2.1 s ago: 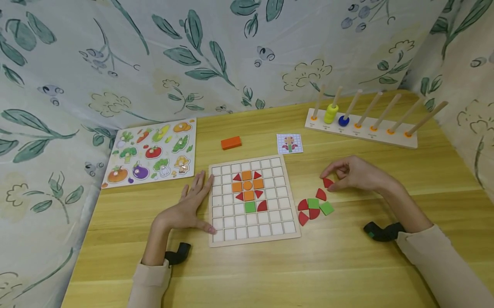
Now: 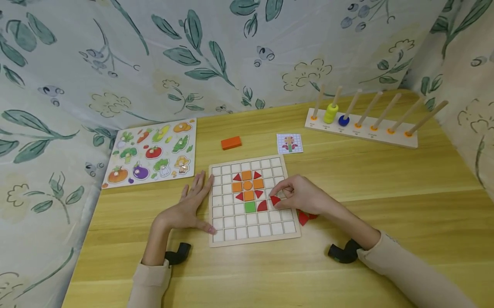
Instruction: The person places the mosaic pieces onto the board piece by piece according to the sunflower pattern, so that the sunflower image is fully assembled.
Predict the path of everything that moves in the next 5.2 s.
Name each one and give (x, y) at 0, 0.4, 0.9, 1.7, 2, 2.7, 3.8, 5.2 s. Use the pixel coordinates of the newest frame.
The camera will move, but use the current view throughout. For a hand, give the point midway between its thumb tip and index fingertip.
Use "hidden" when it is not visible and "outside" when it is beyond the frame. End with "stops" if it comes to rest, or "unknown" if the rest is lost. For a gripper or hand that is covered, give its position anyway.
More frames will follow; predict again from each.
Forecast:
red quarter-circle mosaic piece: (303, 206) (303, 206) (303, 206) (303, 206) (303, 206) (305, 197) stops
right hand: (276, 203) (274, 204) (276, 205) (299, 193) (307, 199) (312, 199) stops

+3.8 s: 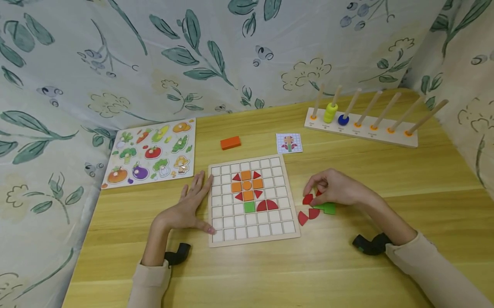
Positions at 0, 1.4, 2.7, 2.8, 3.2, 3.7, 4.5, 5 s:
red quarter-circle mosaic piece: (308, 199) (308, 196) (305, 198) (304, 197) (304, 195) (300, 196) (268, 214) (263, 217)
right hand: (313, 201) (311, 202) (307, 200) (305, 198) (306, 196) (304, 199) (270, 217) (265, 221)

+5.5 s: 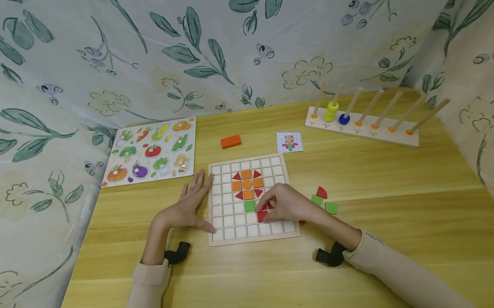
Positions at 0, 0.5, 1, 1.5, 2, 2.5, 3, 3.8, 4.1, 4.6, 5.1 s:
green square mosaic piece: (316, 200) (316, 200) (316, 200) (315, 200) (311, 194) (308, 193) (272, 202) (253, 217) stops
right hand: (263, 220) (263, 217) (307, 198) (318, 199) (317, 194) (314, 194) (279, 204) (257, 221) (256, 221) (254, 221) (263, 214)

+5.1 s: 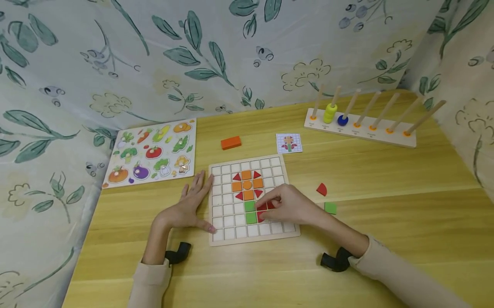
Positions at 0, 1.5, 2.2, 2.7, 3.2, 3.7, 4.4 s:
green square mosaic piece: (330, 208) (324, 202) (286, 206) (254, 230) stops
right hand: (262, 214) (331, 204) (292, 209) (259, 234) (256, 234) (254, 234) (306, 190)

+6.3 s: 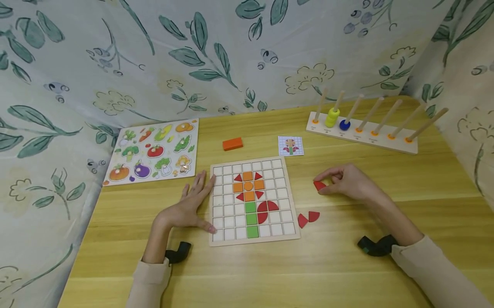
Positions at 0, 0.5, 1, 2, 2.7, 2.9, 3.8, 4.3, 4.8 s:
red quarter-circle mosaic piece: (320, 186) (308, 186) (253, 206) (239, 209) stops
red quarter-circle mosaic piece: (313, 216) (313, 216) (313, 216) (313, 216) (313, 216) (313, 216) (313, 216) (313, 214) (316, 200)
right hand: (322, 188) (309, 189) (255, 209) (241, 211) (239, 212) (240, 210) (309, 205) (318, 214) (324, 202)

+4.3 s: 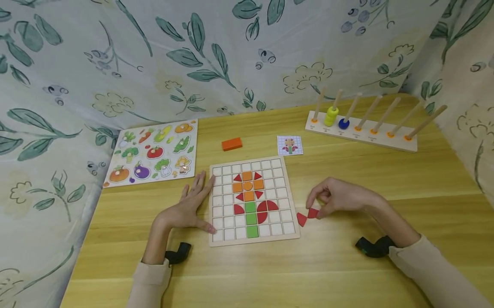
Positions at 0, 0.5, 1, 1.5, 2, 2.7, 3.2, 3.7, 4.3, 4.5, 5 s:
red quarter-circle mosaic piece: (313, 213) (315, 199) (314, 203) (309, 200) (261, 198) (229, 211) stops
right hand: (317, 214) (323, 202) (319, 203) (316, 200) (268, 201) (233, 213) (232, 213) (241, 207) (302, 211) (305, 221) (305, 225)

